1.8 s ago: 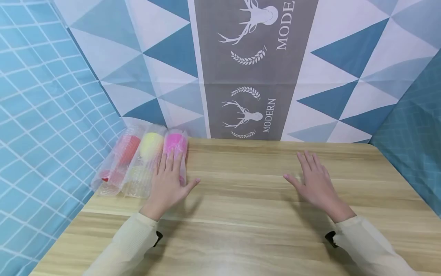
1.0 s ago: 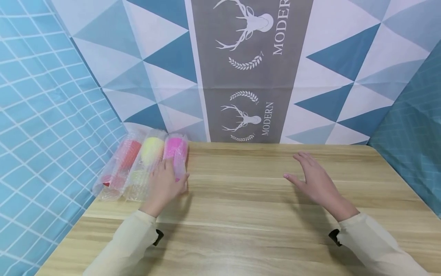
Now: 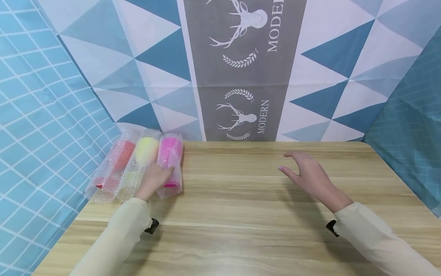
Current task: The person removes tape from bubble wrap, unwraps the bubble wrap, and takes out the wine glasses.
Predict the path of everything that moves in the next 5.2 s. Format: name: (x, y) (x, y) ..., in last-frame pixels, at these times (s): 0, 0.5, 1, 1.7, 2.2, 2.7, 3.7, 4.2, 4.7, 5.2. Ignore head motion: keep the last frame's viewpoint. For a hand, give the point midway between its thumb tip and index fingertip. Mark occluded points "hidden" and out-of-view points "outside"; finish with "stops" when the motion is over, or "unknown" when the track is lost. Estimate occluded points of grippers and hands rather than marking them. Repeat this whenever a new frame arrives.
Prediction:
pink plastic wine glass: (170, 159) (173, 162) (188, 170) (207, 175) (217, 178) (225, 180) (223, 181) (227, 182) (230, 180) (234, 182)
clear bubble wrap sheet: (170, 164) (173, 168) (188, 174) (207, 180) (217, 182) (224, 185) (224, 185) (227, 187) (230, 186) (234, 186)
left hand: (159, 167) (165, 175) (177, 182) (198, 191) (208, 189) (216, 190) (209, 193) (217, 194) (221, 193) (226, 195)
right hand: (281, 162) (277, 164) (273, 163) (261, 161) (253, 162) (244, 168) (249, 157) (248, 155) (242, 155) (239, 161)

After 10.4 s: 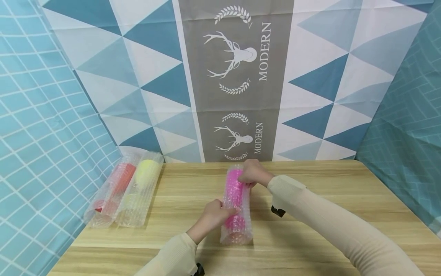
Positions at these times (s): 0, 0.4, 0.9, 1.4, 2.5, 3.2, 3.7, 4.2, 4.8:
clear bubble wrap sheet: (237, 203) (236, 204) (236, 204) (237, 205) (237, 206) (236, 205) (239, 207) (244, 207) (247, 208)
small strip of clear tape: hidden hidden hidden hidden hidden (247, 177) (255, 178) (269, 189) (284, 201)
right hand: (242, 180) (242, 180) (244, 181) (245, 182) (243, 182) (246, 179) (257, 181) (268, 190) (276, 203)

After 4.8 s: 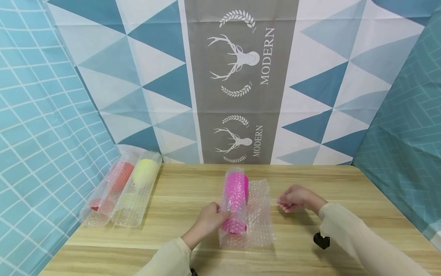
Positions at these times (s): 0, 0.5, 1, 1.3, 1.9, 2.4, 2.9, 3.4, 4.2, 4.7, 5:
pink plastic wine glass: (236, 201) (236, 201) (237, 201) (237, 202) (236, 202) (237, 201) (236, 200) (233, 200) (222, 198) (216, 198) (217, 197)
clear bubble wrap sheet: (246, 209) (245, 209) (246, 210) (249, 211) (248, 212) (249, 213) (248, 213) (246, 212) (241, 212) (235, 211) (234, 211)
left hand: (223, 216) (223, 216) (223, 216) (223, 215) (222, 214) (228, 200) (234, 214) (230, 212) (212, 214) (199, 213) (192, 213)
right hand: (275, 205) (263, 197) (253, 218) (263, 225) (265, 233) (264, 233) stops

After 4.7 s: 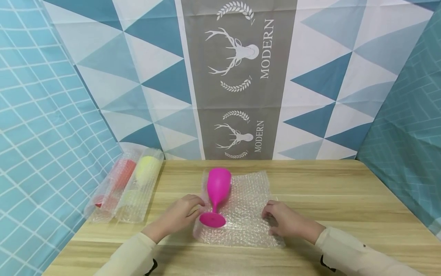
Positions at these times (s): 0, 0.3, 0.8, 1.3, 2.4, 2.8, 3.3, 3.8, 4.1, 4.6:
left hand: (199, 210) (192, 210) (184, 213) (184, 219) stops
right hand: (262, 228) (263, 228) (263, 228) (263, 228) (262, 228) (262, 230) (255, 219) (238, 198) (231, 188) (226, 181)

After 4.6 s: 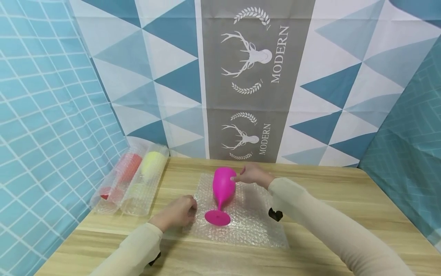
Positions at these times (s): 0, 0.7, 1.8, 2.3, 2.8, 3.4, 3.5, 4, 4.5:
left hand: (189, 218) (187, 204) (187, 209) (188, 209) (189, 212) stops
right hand: (233, 181) (230, 171) (224, 173) (224, 175) (222, 174) (220, 174) (220, 174) (219, 175) (217, 172)

